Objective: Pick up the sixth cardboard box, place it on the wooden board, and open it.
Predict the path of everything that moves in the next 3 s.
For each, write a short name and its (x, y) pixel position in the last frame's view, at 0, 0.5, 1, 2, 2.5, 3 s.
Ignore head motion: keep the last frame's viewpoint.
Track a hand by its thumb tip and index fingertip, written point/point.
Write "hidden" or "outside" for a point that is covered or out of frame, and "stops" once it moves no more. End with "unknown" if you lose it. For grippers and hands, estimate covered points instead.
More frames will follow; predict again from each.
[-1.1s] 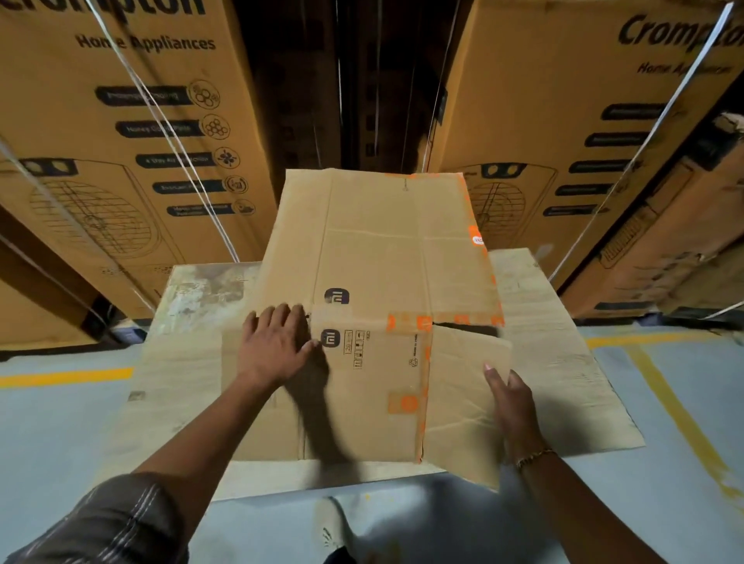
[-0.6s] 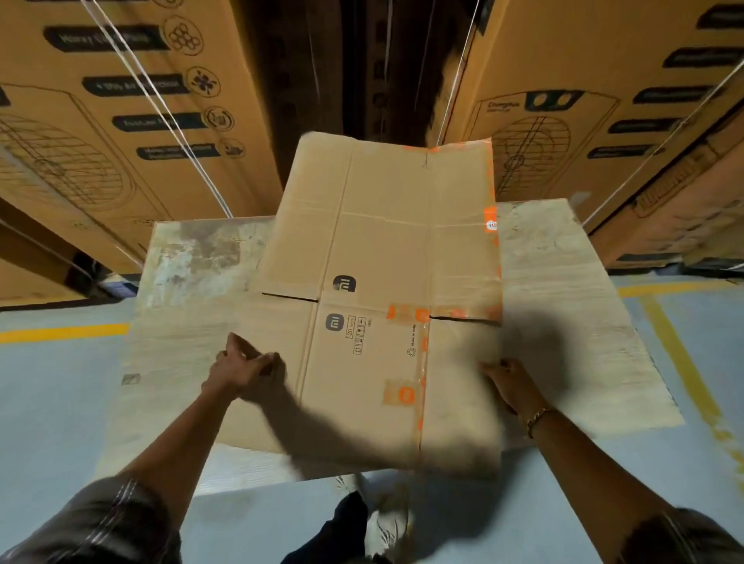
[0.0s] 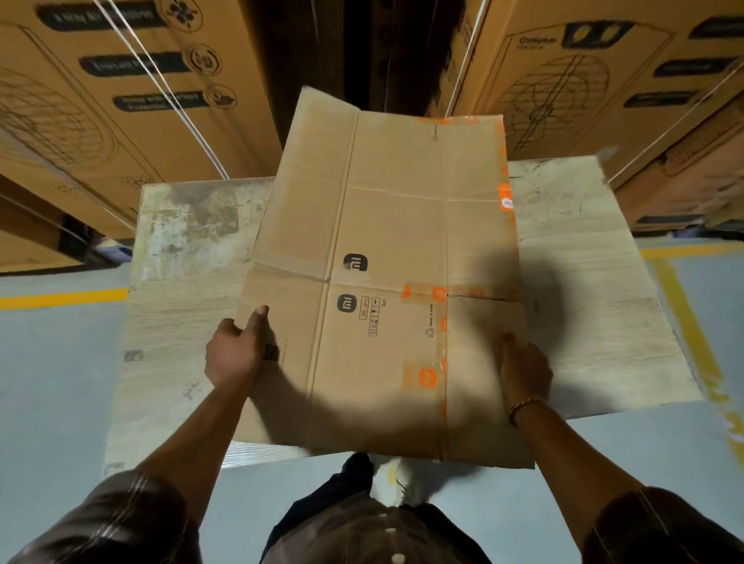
flattened Mi cardboard box with orange tape: (386, 283) (353, 320) outside outside outside outside
left hand: (260, 307)/(245, 335) (201, 434)/(205, 473) outside outside outside outside
right hand: (509, 333)/(509, 353) (512, 331)/(529, 332) (261, 428)/(301, 386) outside outside outside

